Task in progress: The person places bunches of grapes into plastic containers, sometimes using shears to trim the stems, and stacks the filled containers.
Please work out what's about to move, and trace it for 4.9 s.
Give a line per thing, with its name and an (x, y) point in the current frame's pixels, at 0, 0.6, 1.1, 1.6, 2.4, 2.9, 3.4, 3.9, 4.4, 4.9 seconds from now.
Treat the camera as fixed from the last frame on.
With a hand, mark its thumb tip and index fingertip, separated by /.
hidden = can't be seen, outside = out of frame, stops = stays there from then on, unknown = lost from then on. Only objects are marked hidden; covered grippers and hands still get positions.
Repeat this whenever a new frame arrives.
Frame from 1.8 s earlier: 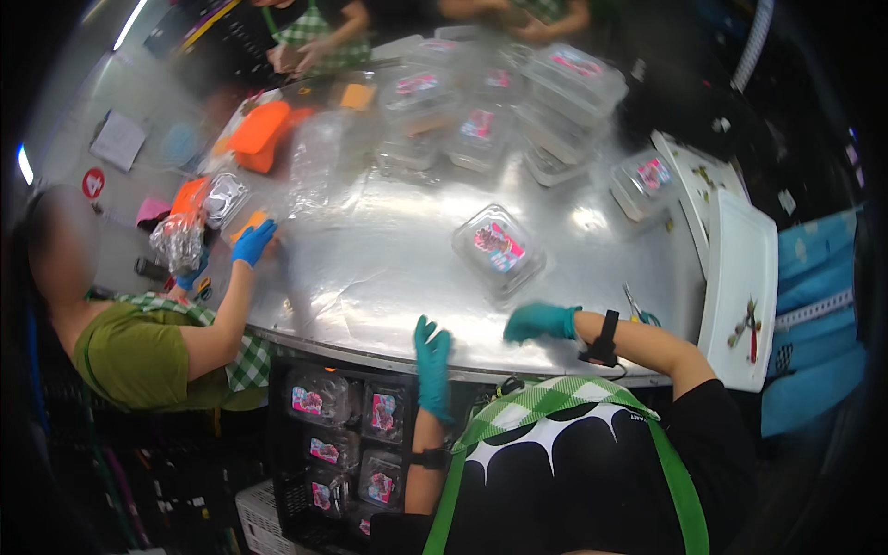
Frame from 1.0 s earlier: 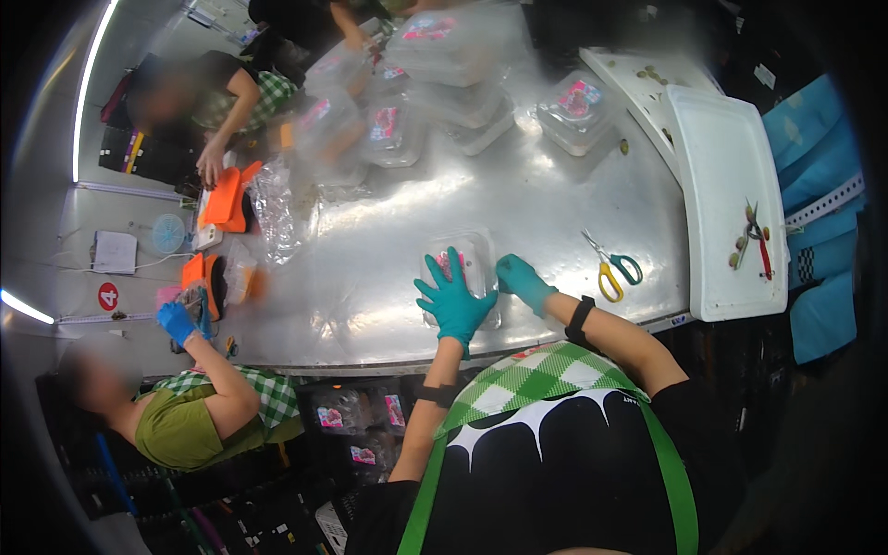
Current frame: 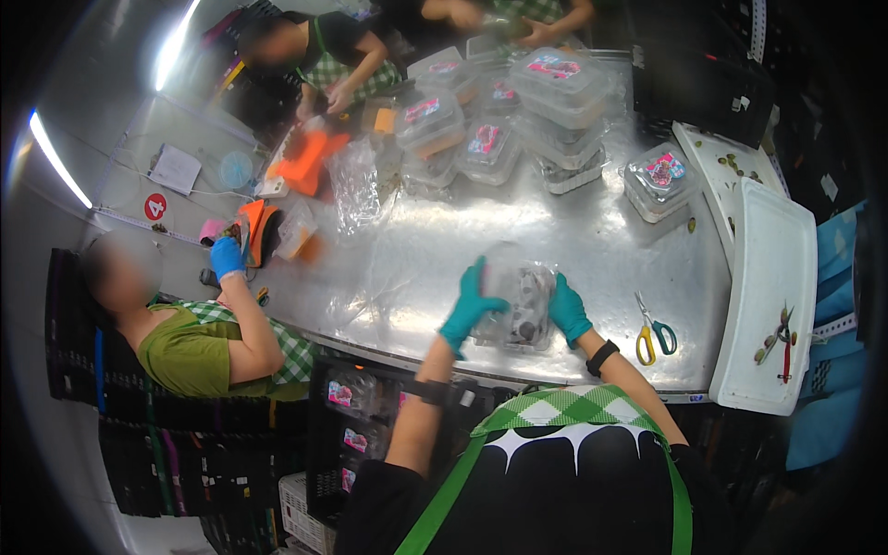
clear clamshell container with pink label: (513, 300) (512, 301) (498, 285) (482, 297) stops
bunch of red-green grapes: (524, 302) (546, 310) (618, 279) (599, 295) (511, 282) (433, 256) (431, 264) (432, 267) (455, 264) (505, 261)
clear plastic wrap sheet: (524, 302) (546, 310) (618, 274) (593, 287) (502, 274) (493, 259) (483, 269) (518, 278) (531, 267) (595, 287)
left hand: (507, 302)/(490, 259) (465, 298)/(499, 267) (412, 299)/(452, 271) (409, 298)/(406, 277) (491, 279)/(536, 260) (411, 281)/(429, 249) (404, 281)/(411, 258) (398, 279)/(407, 246) (410, 269)/(442, 231) (460, 270)/(505, 244)
right hand: (555, 294)/(562, 273) (567, 291)/(562, 281) (634, 281)/(614, 256) (623, 270)/(599, 246) (518, 262)/(518, 198) (634, 295)/(637, 300) (576, 273)/(581, 227) (637, 237)/(633, 224) (568, 321)/(551, 298) (547, 321)/(543, 249)

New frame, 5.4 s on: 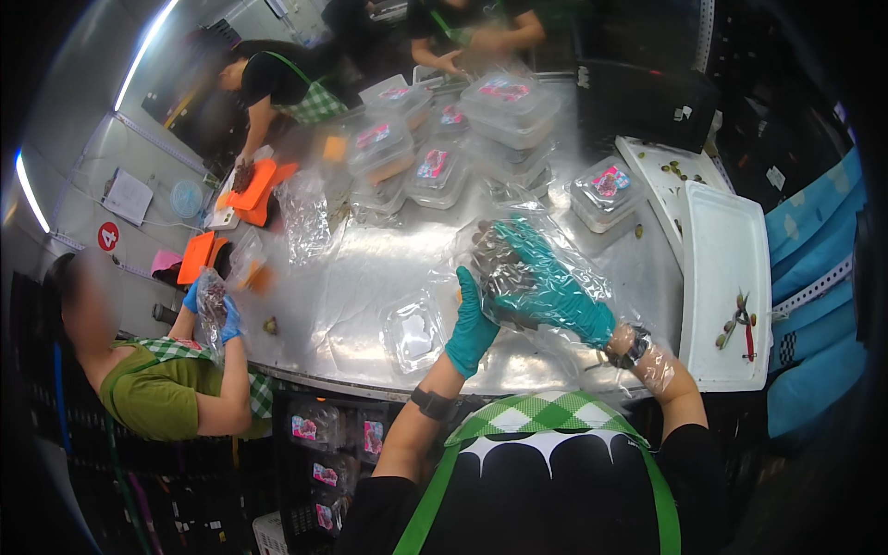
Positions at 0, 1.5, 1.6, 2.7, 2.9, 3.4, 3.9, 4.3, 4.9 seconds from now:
bunch of red-green grapes: (508, 272) (675, 304) (677, 303) (590, 298) (589, 301) (594, 295) (525, 291) (495, 298) (495, 297)
clear plastic wrap sheet: (562, 284) (562, 226) (560, 227) (589, 278) stops
left hand: (457, 267)/(498, 249) (449, 206)/(449, 217) (451, 206)/(451, 217) (581, 306)/(561, 264) (581, 310)/(558, 268) (565, 292)/(557, 265) (488, 271)/(533, 251) (467, 282)/(513, 265) (477, 282)/(511, 285)
right hand: (504, 302)/(494, 249) (700, 299)/(680, 269) (700, 298)/(681, 269) (630, 290)/(597, 255) (624, 290)/(591, 272) (623, 282)/(589, 261) (563, 270)/(553, 225) (576, 291)/(561, 271) (563, 313)/(550, 295)

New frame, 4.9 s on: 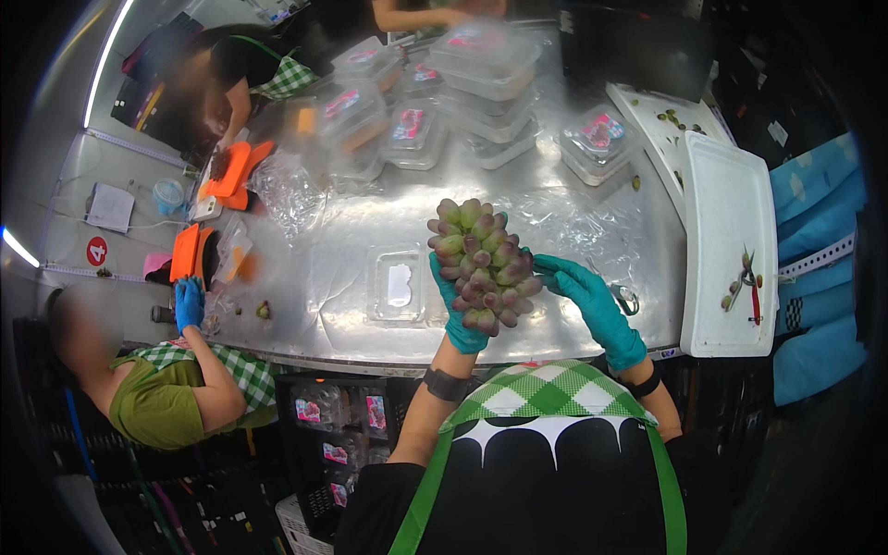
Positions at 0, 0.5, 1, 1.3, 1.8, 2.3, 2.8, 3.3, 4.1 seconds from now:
bunch of red-green grapes: (481, 265) (521, 256) (648, 246) (714, 268) (678, 271) (658, 269) (641, 270) (612, 282) (622, 264)
clear plastic wrap sheet: (576, 239) (576, 239) (576, 239) (576, 239) (572, 229) (588, 204) (565, 198) (562, 176) (571, 179)
left hand: (460, 251)/(498, 251) (496, 237)/(518, 225) (577, 232)/(575, 212) (635, 295)/(653, 265) (626, 277)/(608, 263) (607, 266)/(583, 267) (554, 264)/(565, 248) (547, 261)/(585, 201) (565, 307)/(628, 291)
right hand: (557, 279)/(541, 259) (527, 284)/(550, 219) (653, 266)/(644, 237) (724, 274)/(712, 249) (700, 281)/(687, 266) (677, 275)/(660, 250) (665, 273)/(643, 251) (638, 282)/(610, 266) (648, 268)/(630, 261)

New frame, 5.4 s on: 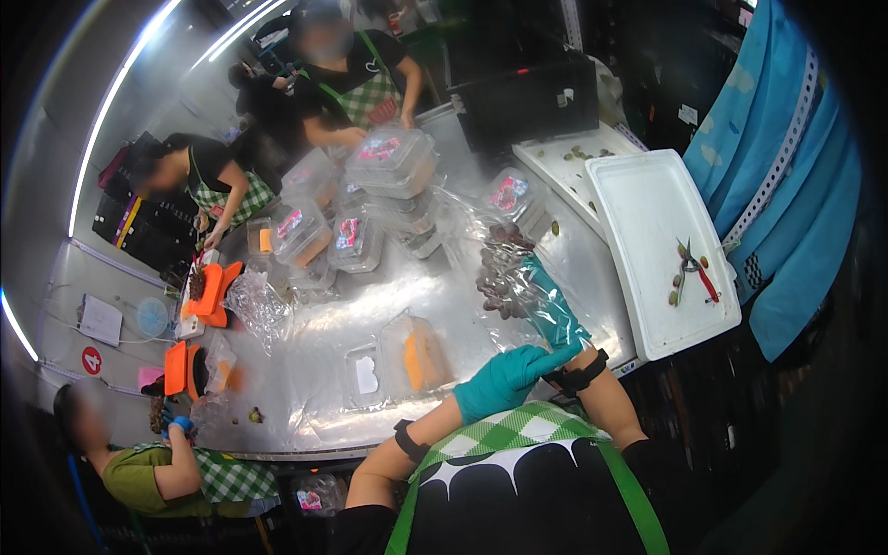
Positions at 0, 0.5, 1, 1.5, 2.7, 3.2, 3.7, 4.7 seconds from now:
bunch of red-green grapes: (509, 271) (489, 258) (439, 296) (378, 324) (402, 324) (405, 316) (408, 348) (428, 358)
clear plastic wrap sheet: (499, 264) (484, 260) (480, 295) (425, 307) (407, 336) (406, 319) (408, 348) (428, 358)
left hand: (537, 381)/(568, 342) (415, 280)/(416, 254) (404, 295)/(443, 274) (353, 336)/(366, 304) (385, 338)/(401, 311) (401, 310)/(377, 294) (367, 360)/(374, 341) (421, 346)/(421, 342)
right hand: (514, 260)/(493, 258) (504, 239)/(489, 238) (451, 287)/(432, 269) (491, 322)/(467, 303) (434, 371)/(407, 348) (430, 300)/(427, 273) (423, 320)/(398, 323) (422, 358)/(441, 357)

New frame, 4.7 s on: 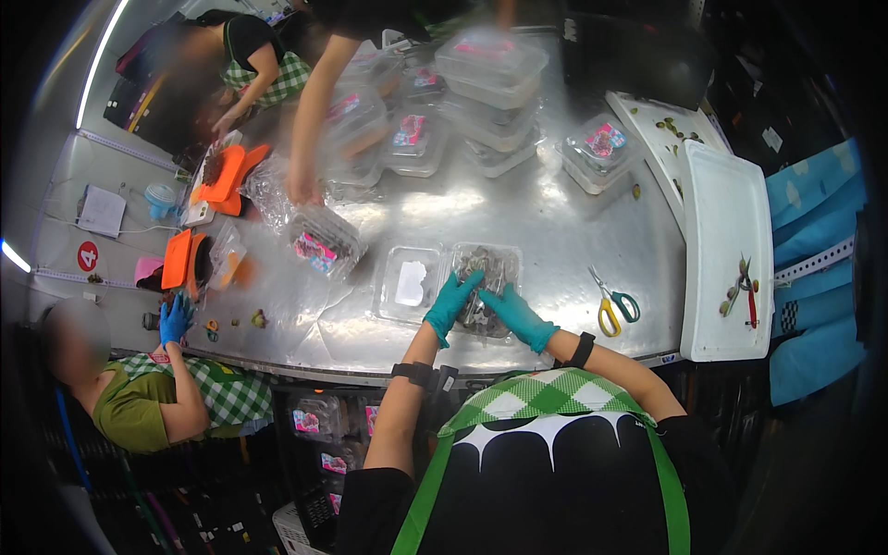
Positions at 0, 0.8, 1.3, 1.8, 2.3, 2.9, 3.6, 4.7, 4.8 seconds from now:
clear clamshell container with pink label: (452, 286) (451, 293) (456, 281) (484, 284) (488, 277) (361, 415) (338, 456) (325, 463) (325, 463)
clear clamshell container with pink label: (326, 243) (326, 243) (326, 243) (326, 243) (326, 243) (326, 243) (326, 243) (402, 303) (435, 327)
left hand: (478, 273)/(474, 267) (399, 319)/(368, 318) (411, 313)/(385, 294) (468, 330)/(448, 319) (483, 331)/(488, 330) (378, 468)/(373, 453) (324, 491)/(324, 487) (404, 395)/(368, 381) (445, 360)/(392, 344)
right hand: (480, 289)/(494, 290) (499, 284)/(497, 258) (511, 276)/(504, 267) (529, 264)/(526, 264) (538, 268)/(533, 268) (403, 400)/(397, 395) (416, 387)/(422, 387) (456, 311)/(464, 311) (490, 326)/(501, 330)

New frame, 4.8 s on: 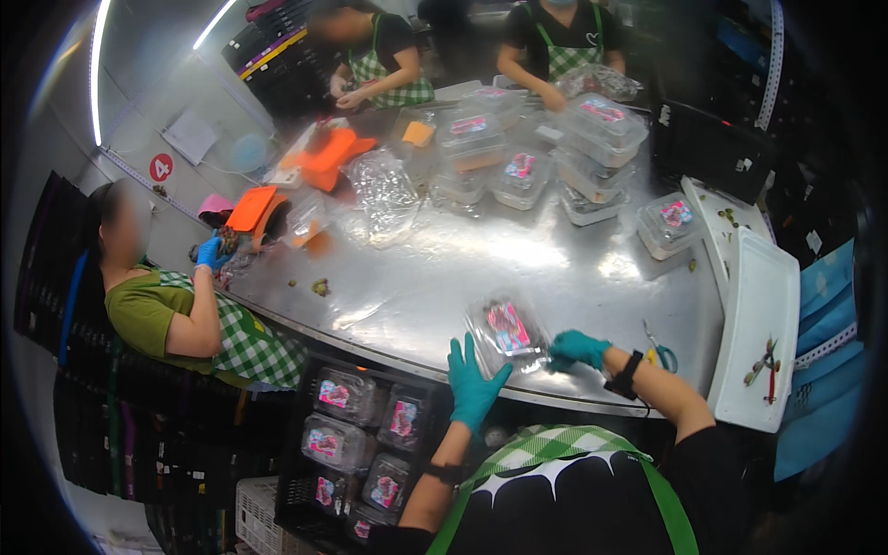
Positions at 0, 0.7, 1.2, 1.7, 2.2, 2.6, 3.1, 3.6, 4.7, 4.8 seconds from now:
clear clamshell container with pink label: (508, 330) (423, 421) (315, 501) (317, 487) stops
clear clamshell container with pink label: (669, 225) (669, 225) (669, 225) (669, 225) (669, 225) (659, 235) (562, 320) (560, 308) (560, 291) (552, 295)
left hand: (502, 368)/(458, 339) (423, 436)/(438, 417) (320, 507)/(326, 489) (327, 451)/(328, 457) (444, 377)/(419, 366) (488, 337)/(471, 318) (557, 361)/(567, 306) (569, 340)/(560, 281) (547, 303)/(540, 260) (501, 259)/(518, 259)
right hand: (546, 351)/(552, 359) (504, 407)/(488, 397) (477, 415)/(474, 414) (556, 367)/(549, 369) (652, 250)/(641, 255) (649, 270)/(644, 271) (599, 300)/(596, 304) (598, 327)/(590, 331) (576, 316)/(585, 306) (585, 311)/(589, 304)

